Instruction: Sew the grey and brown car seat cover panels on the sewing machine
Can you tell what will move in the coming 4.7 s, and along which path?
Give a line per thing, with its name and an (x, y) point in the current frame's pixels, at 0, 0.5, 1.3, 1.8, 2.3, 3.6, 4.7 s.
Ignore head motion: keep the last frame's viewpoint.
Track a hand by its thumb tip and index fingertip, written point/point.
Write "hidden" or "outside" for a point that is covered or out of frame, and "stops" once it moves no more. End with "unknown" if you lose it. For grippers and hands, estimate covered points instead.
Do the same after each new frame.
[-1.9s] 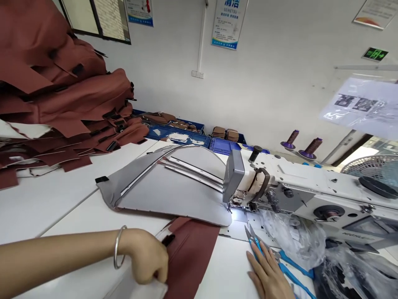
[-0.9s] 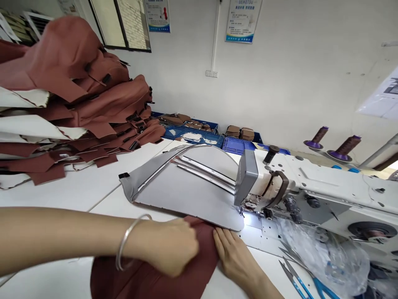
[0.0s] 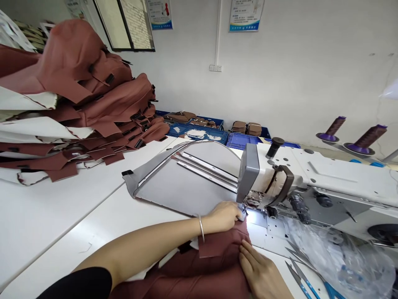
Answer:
grey seat cover panel: (187, 181) (187, 181) (187, 181) (187, 181) (187, 181) (203, 175) (194, 181)
brown seat cover panel: (196, 270) (200, 271) hidden hidden (205, 236) (203, 258) (197, 269)
left hand: (236, 218)/(238, 222) (244, 228)/(240, 228) unknown
right hand: (246, 262)/(235, 254) (246, 256)/(236, 246) unknown

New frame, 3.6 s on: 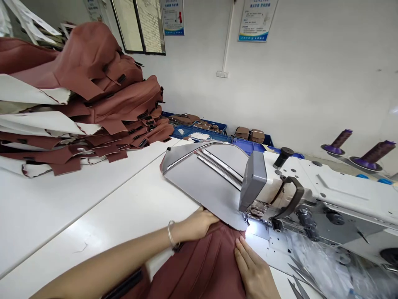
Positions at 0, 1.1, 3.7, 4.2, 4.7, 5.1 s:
grey seat cover panel: (208, 181) (198, 187) (191, 222) (152, 235) (181, 245) (193, 242)
brown seat cover panel: (202, 270) (196, 281) outside (239, 281) (247, 262) (247, 272)
left hand: (212, 226)/(223, 226) (238, 233)/(232, 231) (249, 254)/(253, 243) unknown
right hand: (243, 264)/(233, 250) (247, 261)/(239, 249) (244, 259)/(237, 238) (168, 259)/(161, 251) (238, 297)/(230, 286) outside/(223, 293)

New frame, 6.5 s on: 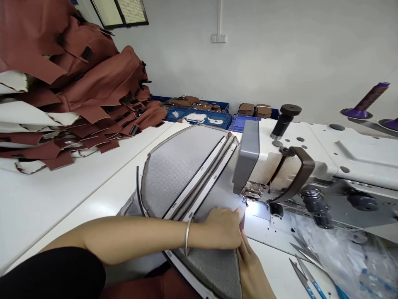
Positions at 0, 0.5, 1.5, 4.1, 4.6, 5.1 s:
grey seat cover panel: (190, 191) (187, 196) (190, 187) (190, 167) (188, 172) (188, 173)
brown seat cover panel: (155, 287) (152, 293) outside (202, 249) (190, 222) (190, 227)
left hand: (234, 238)/(239, 218) (233, 253)/(239, 236) (237, 271)/(241, 248) (232, 231)/(225, 231) (234, 232)/(236, 234) (236, 233)/(234, 235)
right hand: (232, 259)/(223, 231) (230, 266)/(218, 245) outside/(206, 294) (234, 259)/(226, 238) (231, 263)/(225, 241) (233, 264)/(223, 241)

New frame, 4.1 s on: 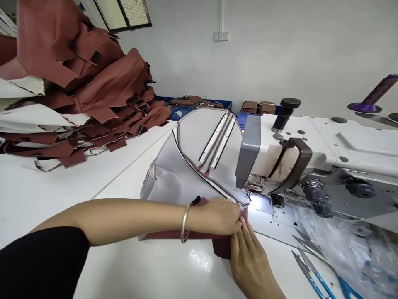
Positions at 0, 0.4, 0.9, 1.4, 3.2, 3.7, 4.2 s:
brown seat cover panel: (208, 237) (197, 213) (197, 217) (205, 211) (209, 227) (208, 209) (209, 205)
left hand: (236, 221)/(230, 222) (238, 223)/(240, 224) (240, 225)/(239, 226) (239, 210)/(241, 216) (240, 207)/(243, 212) unknown
right hand: (238, 247)/(230, 228) (236, 250)/(229, 231) (237, 252)/(228, 231) (239, 244)/(231, 230) (233, 242)/(230, 228) (234, 244)/(227, 229) (235, 238)/(230, 225)

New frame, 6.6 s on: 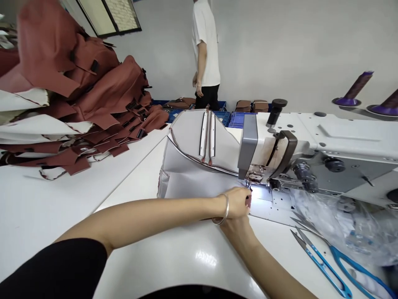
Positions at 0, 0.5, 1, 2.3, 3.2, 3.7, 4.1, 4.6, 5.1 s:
brown seat cover panel: (248, 202) (246, 206) (202, 222) (204, 217) (211, 219) (211, 209) (214, 210) hidden hidden
left hand: (246, 206)/(247, 205) (243, 209)/(245, 210) (244, 207)/(243, 207) (245, 197)/(243, 195) (239, 209)/(243, 205) (244, 197)/(244, 196) (243, 195)/(245, 195) (246, 195)/(246, 196) (248, 196)/(243, 199)
right hand: (227, 213)/(224, 211) (237, 223)/(231, 215) (237, 219)/(230, 211) (240, 217)/(235, 208) (242, 219)/(236, 208) (248, 211)/(239, 198) (247, 212)/(239, 198) (245, 212)/(238, 201) (244, 216)/(237, 212)

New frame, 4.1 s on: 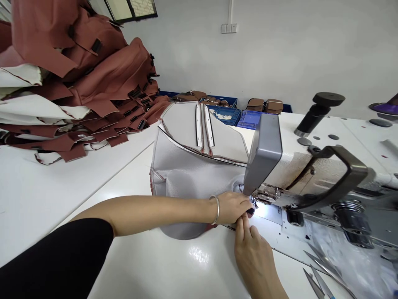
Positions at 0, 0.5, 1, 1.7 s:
left hand: (247, 213)/(249, 212) (250, 212)/(250, 212) (253, 215)/(247, 216) (241, 229)/(243, 222)
right hand: (249, 237)/(241, 217) (248, 236)/(240, 219) (245, 238)/(237, 232) (244, 240)/(237, 236)

